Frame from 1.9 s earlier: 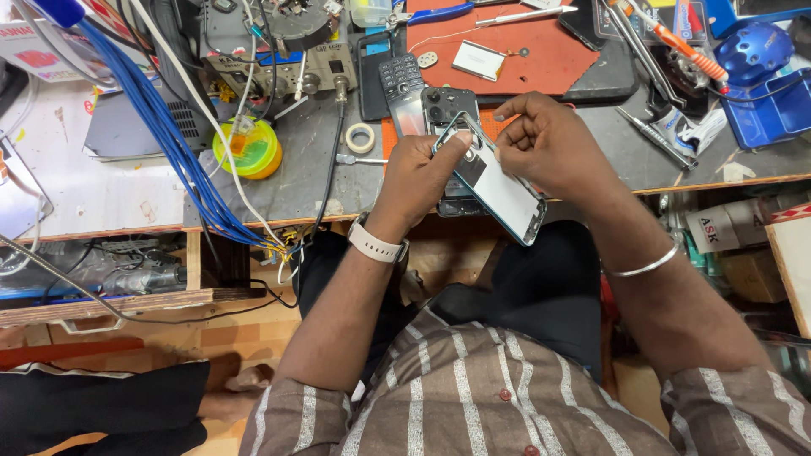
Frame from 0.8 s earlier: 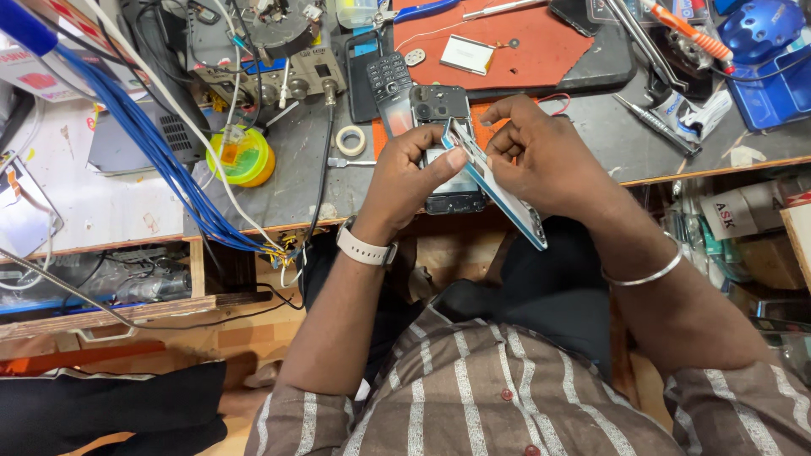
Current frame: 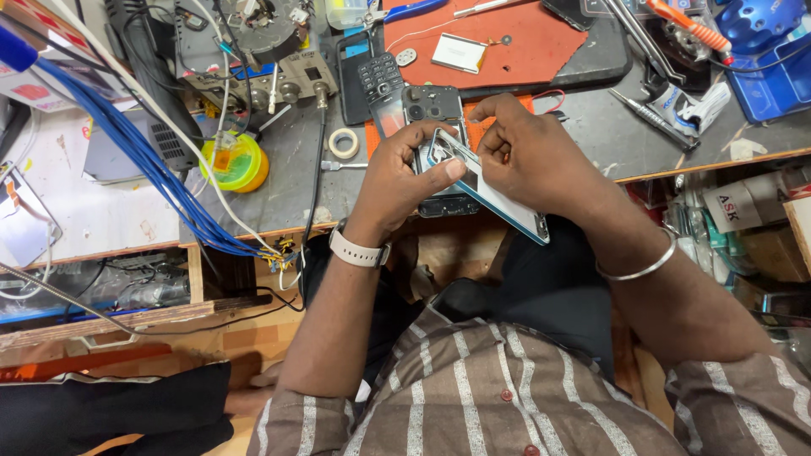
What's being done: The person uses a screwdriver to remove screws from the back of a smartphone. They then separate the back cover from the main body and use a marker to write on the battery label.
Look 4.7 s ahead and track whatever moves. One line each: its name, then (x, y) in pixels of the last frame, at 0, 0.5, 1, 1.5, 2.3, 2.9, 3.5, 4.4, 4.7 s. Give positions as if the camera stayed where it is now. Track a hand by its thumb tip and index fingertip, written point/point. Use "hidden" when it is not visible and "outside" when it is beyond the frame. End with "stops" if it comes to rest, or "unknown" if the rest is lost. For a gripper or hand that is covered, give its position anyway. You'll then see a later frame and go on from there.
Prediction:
blue-edged phone back cover: (488, 189) (490, 192) (492, 192) (493, 192) (493, 193) (508, 128) (544, 117) (516, 118) (530, 116)
black smartphone body: (440, 149) (440, 149) (440, 149) (440, 149) (434, 151) (392, 176) (489, 117) (440, 113) (434, 121)
left hand: (459, 167)/(457, 134) (460, 167)/(457, 139) (461, 168)/(456, 140) (462, 169)/(458, 137) (417, 191)/(435, 109) (329, 162)/(410, 136) (477, 99)/(450, 57) (417, 95)/(387, 58) (418, 104)/(397, 84)
right hand: (486, 159)/(482, 119) (484, 168)/(478, 126) (488, 167)/(484, 127) (473, 154)/(475, 114) (530, 186)/(514, 145) (539, 139)/(523, 121) (554, 119)/(523, 102) (558, 123)/(525, 105) (571, 121)/(535, 103)

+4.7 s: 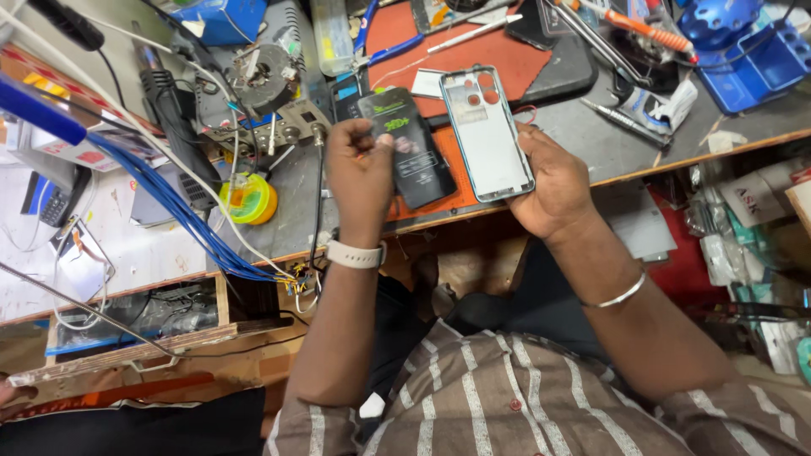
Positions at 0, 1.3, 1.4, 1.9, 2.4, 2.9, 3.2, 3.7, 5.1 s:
blue-edged phone back cover: (487, 134) (452, 150) (455, 153) (456, 160) (457, 164) (459, 164) stops
silver precision screwdriver: (627, 123) (624, 121) (626, 121) (594, 143) (527, 181) (526, 181) (526, 180) (526, 185) (534, 183)
left hand: (390, 134)/(369, 119) (430, 189)/(425, 179) (432, 191)/(427, 179) (431, 197)/(426, 189) (432, 200)/(427, 191) (433, 200)/(428, 191) stops
right hand: (522, 135)/(491, 122) (625, 139)/(642, 121) (627, 136)/(643, 128) (583, 155)/(590, 150) (519, 187)/(526, 181) (519, 183)/(527, 179) (520, 182)/(528, 177) (519, 188)/(526, 183) (528, 187)/(531, 181)

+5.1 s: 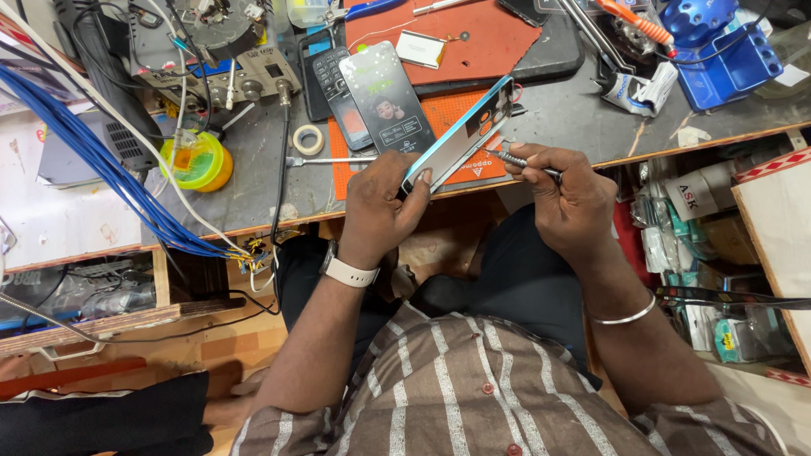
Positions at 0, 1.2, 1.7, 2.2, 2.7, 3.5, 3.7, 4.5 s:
silver precision screwdriver: (522, 163) (526, 168) (518, 185) (512, 188) stops
right hand: (527, 165)/(530, 159) (533, 169)/(536, 162) (523, 190)/(522, 183) (520, 197)/(514, 181) (518, 204)/(509, 182) (516, 199)/(511, 175) (514, 200)/(508, 178) (514, 200)/(505, 179)

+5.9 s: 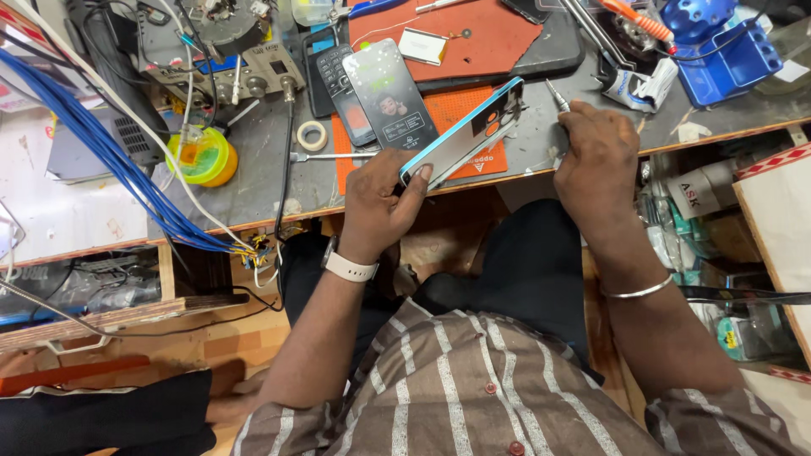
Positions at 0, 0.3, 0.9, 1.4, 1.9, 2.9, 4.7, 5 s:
blue-edged phone back cover: (463, 134) (471, 144) (487, 133) (491, 133) (487, 136) (470, 126) (465, 141) (465, 141)
black smartphone body: (390, 99) (390, 99) (389, 91) (372, 94) (301, 100) (362, 164) (405, 105) (402, 104)
left hand: (425, 171)/(423, 162) (427, 171)/(424, 163) (429, 117)/(352, 91) (372, 89)/(369, 93) (290, 100)/(349, 96) (370, 190)/(365, 141) (432, 131)/(377, 80) (403, 126)/(367, 89)
right hand: (574, 134)/(562, 109) (531, 122)/(536, 88) (540, 94)/(533, 92) (552, 96)/(542, 89) (543, 99)/(535, 97) (511, 98)/(525, 77) unknown

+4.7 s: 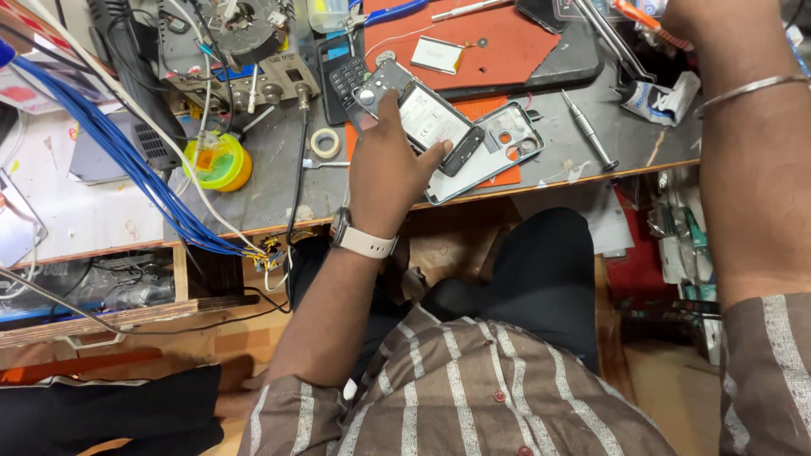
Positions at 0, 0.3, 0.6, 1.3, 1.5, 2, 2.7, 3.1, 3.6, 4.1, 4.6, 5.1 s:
marker pen with red end: hidden hidden hidden (583, 228) (716, 109) (499, 169) (489, 167) (493, 165) (498, 161) (499, 158) (501, 154) (495, 166)
red marker cap: hidden hidden hidden (495, 260) (390, 211) (421, 185) stops
left hand: (446, 144)/(392, 92) (417, 139)/(381, 102) (396, 158)/(376, 135) (498, 270)/(469, 268) (408, 210)/(385, 217) (430, 188)/(412, 184) stops

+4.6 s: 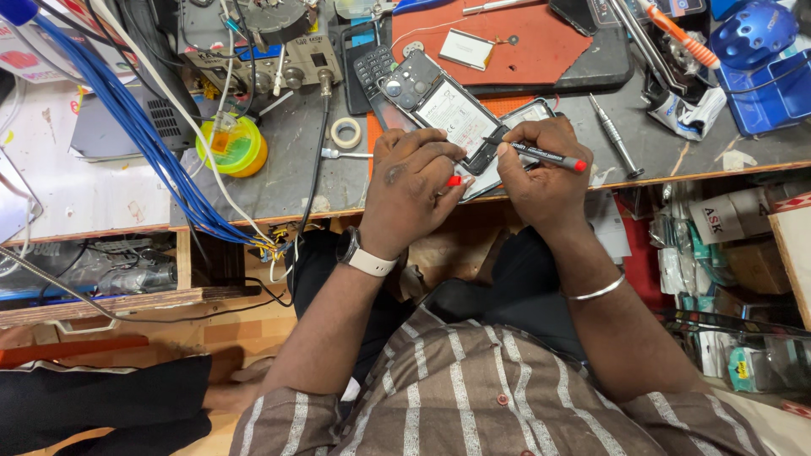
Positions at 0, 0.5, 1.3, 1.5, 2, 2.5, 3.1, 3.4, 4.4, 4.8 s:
right hand: (504, 148)/(511, 140) (498, 161)/(505, 154) (498, 163)/(504, 154) (498, 161)/(505, 155) (500, 160)/(507, 151) (506, 156)/(512, 149) (507, 152)/(513, 145) (508, 150)/(514, 145) stops

